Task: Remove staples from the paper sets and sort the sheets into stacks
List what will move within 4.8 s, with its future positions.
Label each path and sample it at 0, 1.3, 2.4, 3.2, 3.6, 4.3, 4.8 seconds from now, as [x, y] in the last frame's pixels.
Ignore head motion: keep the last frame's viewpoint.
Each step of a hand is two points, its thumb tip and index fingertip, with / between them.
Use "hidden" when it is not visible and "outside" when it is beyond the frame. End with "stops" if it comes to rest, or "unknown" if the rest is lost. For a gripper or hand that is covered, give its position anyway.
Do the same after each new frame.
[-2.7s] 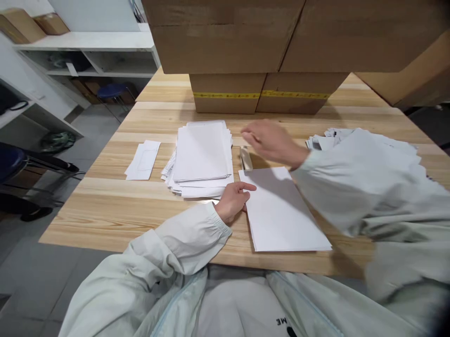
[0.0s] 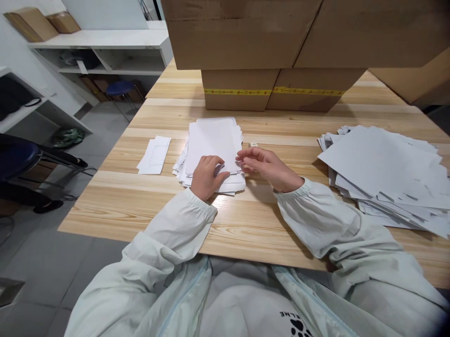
left hand: [226, 172]/[225, 166] [214, 160]/[215, 161] [224, 169]/[224, 158] [225, 169]/[224, 159] [225, 169]/[224, 159] [229, 169]/[224, 168] [228, 166]/[223, 168]
right hand: [240, 161]/[238, 157] [241, 146]/[239, 143] [239, 151]/[236, 148] [239, 150]/[236, 147] stops

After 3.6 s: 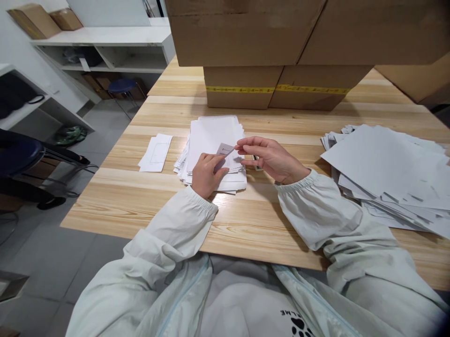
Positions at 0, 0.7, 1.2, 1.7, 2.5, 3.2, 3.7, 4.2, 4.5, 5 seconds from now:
white sheets with blank back: [215, 140] [214, 142] [213, 142] [213, 142] [213, 142] [224, 160] [286, 187] [405, 221] [408, 226] [275, 190]
white sheets printed with a table: hidden hidden hidden hidden hidden hidden [249, 166] [258, 183] [257, 186] [239, 185]
left hand: [226, 168]/[226, 157] [230, 167]/[225, 166] [229, 165]/[225, 167] [229, 165]/[225, 167] [225, 161]/[227, 163] [244, 185]/[249, 187] [219, 155]/[236, 149] [239, 171]/[251, 169] [242, 174]/[253, 171] [239, 170]/[252, 170]
right hand: [241, 148]/[238, 145] [243, 146]/[240, 143] [243, 146]/[240, 144] [241, 150]/[238, 147] [237, 143]/[238, 154] [235, 148]/[241, 162] [293, 179]/[294, 174] [398, 165]/[343, 175] [372, 168]/[345, 182] [296, 181]/[299, 194]

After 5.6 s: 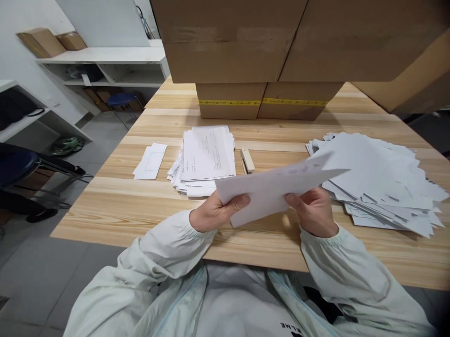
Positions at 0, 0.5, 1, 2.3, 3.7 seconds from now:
white sheets with blank back: [273, 190] [277, 192] [289, 187] [282, 210] [277, 215]
left hand: [252, 196]/[261, 188] [260, 200]/[264, 192] [267, 192]/[268, 186] [256, 199]/[262, 193] [256, 198]/[260, 190]
right hand: [280, 193]/[284, 182] [279, 200]/[282, 191] [286, 192]/[291, 187] [285, 185]/[283, 198] [238, 142]/[236, 143]

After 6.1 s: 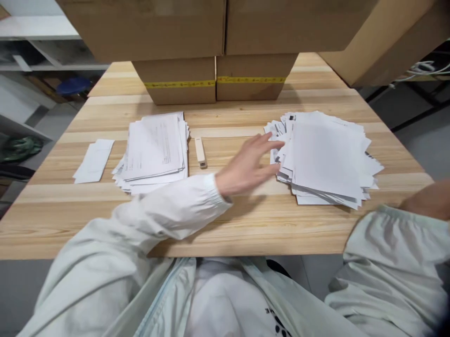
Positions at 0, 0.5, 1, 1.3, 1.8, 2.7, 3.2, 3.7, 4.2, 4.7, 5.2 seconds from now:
white sheets with printed text: [155, 145] [155, 145] [155, 145] [155, 145] [155, 145] [155, 145] [155, 145] [156, 145] [154, 145] [155, 145] [176, 159]
left hand: [278, 162]/[280, 141] [169, 175]/[168, 160] [166, 176]/[167, 161] [167, 176]/[168, 164] [164, 174]/[165, 163] [151, 164]/[155, 163] [159, 170]/[164, 162] [168, 178]/[166, 160] [162, 172]/[164, 161] [150, 169]/[161, 165] [143, 192]/[137, 169]

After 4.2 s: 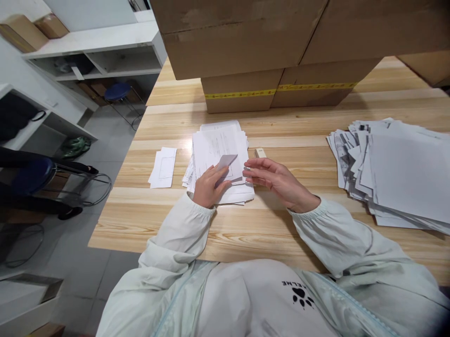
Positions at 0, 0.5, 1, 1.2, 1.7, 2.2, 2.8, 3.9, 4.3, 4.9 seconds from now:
white sheets with printed text: [218, 154] [219, 154] [249, 171] [271, 181] [285, 183] [407, 214] [261, 202] [305, 202] [293, 197] [295, 212]
white sheets with bordered title page: hidden hidden [261, 135] [240, 141] [243, 196] [248, 191] [236, 178] hidden hidden hidden
left hand: [230, 181]/[229, 170] [220, 178]/[228, 173] [238, 206]/[245, 187] [204, 176]/[215, 156] [224, 172]/[246, 173] [218, 174]/[233, 168] [222, 173]/[240, 171] [289, 216]/[290, 203] [270, 200]/[254, 178] [277, 209]/[280, 203]
right hand: [248, 169]/[247, 164] [250, 165]/[245, 168] [260, 171]/[258, 173] [280, 182]/[275, 181] [303, 184]/[297, 183] [400, 182]/[335, 159] [272, 202]/[271, 205] [292, 211]/[294, 206] [304, 195]/[304, 194] [306, 191]/[307, 177]

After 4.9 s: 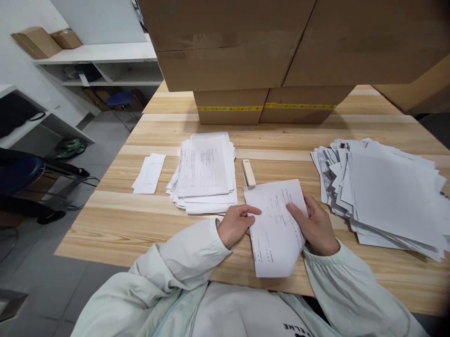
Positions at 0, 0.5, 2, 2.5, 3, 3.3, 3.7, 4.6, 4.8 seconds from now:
white sheets with printed text: [277, 226] [276, 228] [282, 238] [315, 221] [365, 195] stops
left hand: [258, 222]/[262, 215] [255, 222]/[262, 215] [250, 236]/[262, 240] [223, 192]/[225, 189] [215, 191]/[217, 182] [216, 193]/[216, 182] [219, 193]/[217, 182] [215, 189]/[212, 179] [215, 190]/[212, 179]
right hand: [288, 204]/[290, 190] [286, 203]/[290, 190] [294, 182]/[294, 162] unknown

